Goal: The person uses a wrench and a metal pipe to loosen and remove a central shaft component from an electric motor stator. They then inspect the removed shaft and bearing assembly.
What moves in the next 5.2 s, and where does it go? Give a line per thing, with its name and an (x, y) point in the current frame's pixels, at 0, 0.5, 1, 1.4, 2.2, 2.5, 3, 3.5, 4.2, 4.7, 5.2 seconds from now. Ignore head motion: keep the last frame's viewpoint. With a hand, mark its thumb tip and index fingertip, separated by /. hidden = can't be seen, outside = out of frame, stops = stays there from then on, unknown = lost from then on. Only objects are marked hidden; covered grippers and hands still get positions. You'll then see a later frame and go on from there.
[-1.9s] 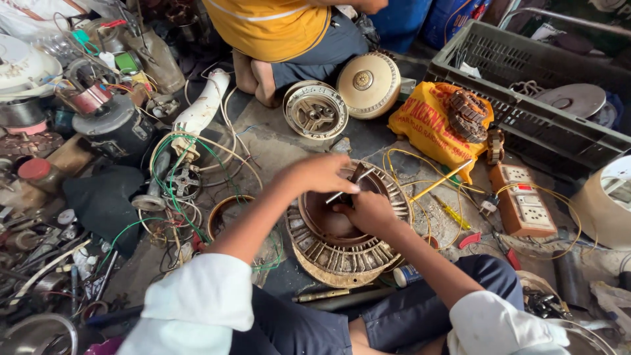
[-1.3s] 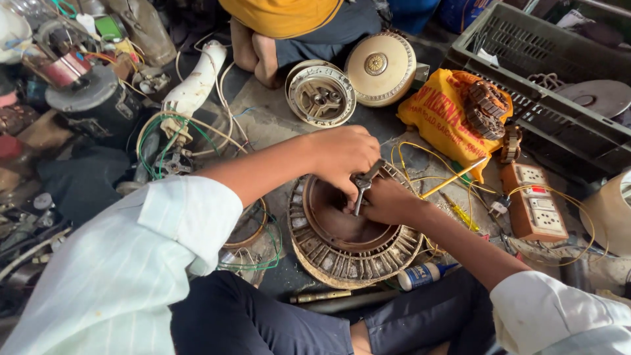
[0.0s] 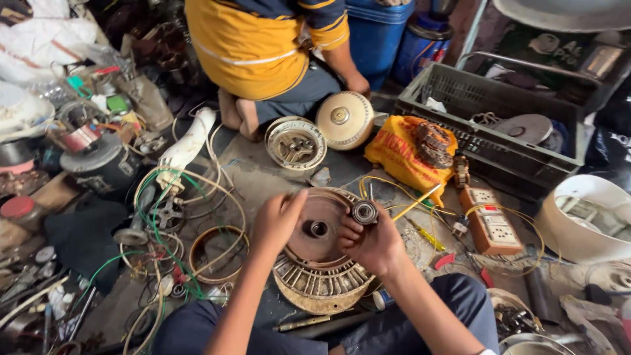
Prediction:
metal bearing puller with T-handles: (364, 213) (368, 229) (348, 260) (338, 271) (398, 297) (404, 311) (398, 327) (382, 335) (389, 327) (398, 348) (373, 313)
left hand: (302, 195)/(300, 208) (312, 253)/(311, 255) (355, 277)/(355, 239) (327, 282)/(319, 255) (368, 311)/(364, 289) (366, 296)/(378, 301) (370, 294)/(378, 309) (381, 313)/(388, 308) (389, 323)/(387, 307) (388, 313)/(384, 327) (364, 285)/(353, 301)
right hand: (369, 202)/(355, 213) (373, 222)/(357, 230) (361, 238)/(343, 245) (370, 348)/(367, 325) (380, 327)/(380, 306) (394, 346)/(397, 324) (385, 338)/(380, 319) (393, 339)/(381, 333) (425, 333)/(396, 328) outside/(419, 337) (393, 313)/(387, 302)

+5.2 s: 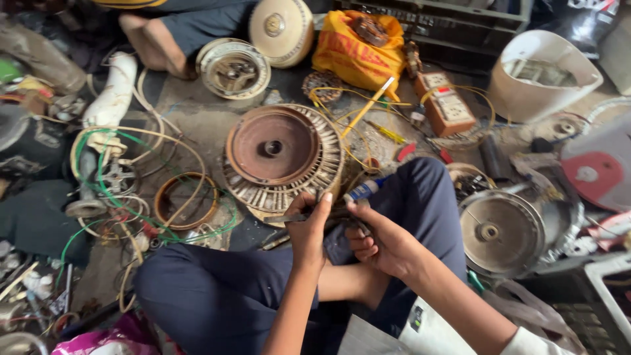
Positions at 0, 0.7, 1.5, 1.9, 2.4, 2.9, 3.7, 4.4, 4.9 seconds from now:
metal bearing puller with T-handles: (338, 217) (285, 236) (271, 228) (284, 228) (280, 235) (277, 233) (281, 238) (278, 218) (278, 222)
left hand: (325, 194)/(317, 212) (264, 220)/(259, 225) (259, 210)/(255, 227) (260, 213)/(260, 222) (260, 216)/(256, 234) (259, 217)/(259, 227) (260, 219)/(260, 234) (253, 219)/(261, 212) (257, 219)/(260, 213)
right hand: (356, 212)/(351, 205) (316, 213)/(314, 197) (283, 240)/(279, 211) (284, 203)/(288, 211) (278, 197)/(287, 176) (283, 221)/(283, 223) (281, 219)/(280, 235) (295, 232)/(288, 207) (285, 231)/(285, 206)

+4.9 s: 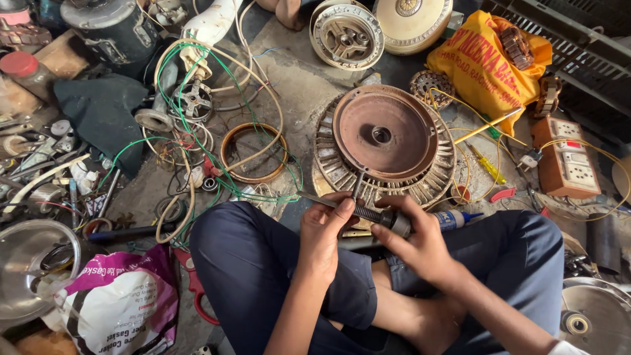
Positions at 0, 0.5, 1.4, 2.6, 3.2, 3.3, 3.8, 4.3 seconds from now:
metal bearing puller with T-handles: (370, 214) (361, 212) (360, 212) (356, 208) (360, 210) (359, 211) (348, 201) (361, 215)
left hand: (350, 202)/(351, 196) (339, 197)/(339, 195) (336, 199)/(332, 196) (326, 197)/(328, 197) (327, 199)/(327, 199) (328, 200)/(328, 199) (324, 195)/(323, 195) (333, 201)/(332, 199)
right hand: (376, 228)/(384, 200) (374, 234)/(385, 201) (372, 210)/(364, 197) (386, 225)/(390, 198) (369, 239)/(384, 188) (370, 243)/(386, 185) (415, 242)/(390, 206) (394, 218)/(379, 188)

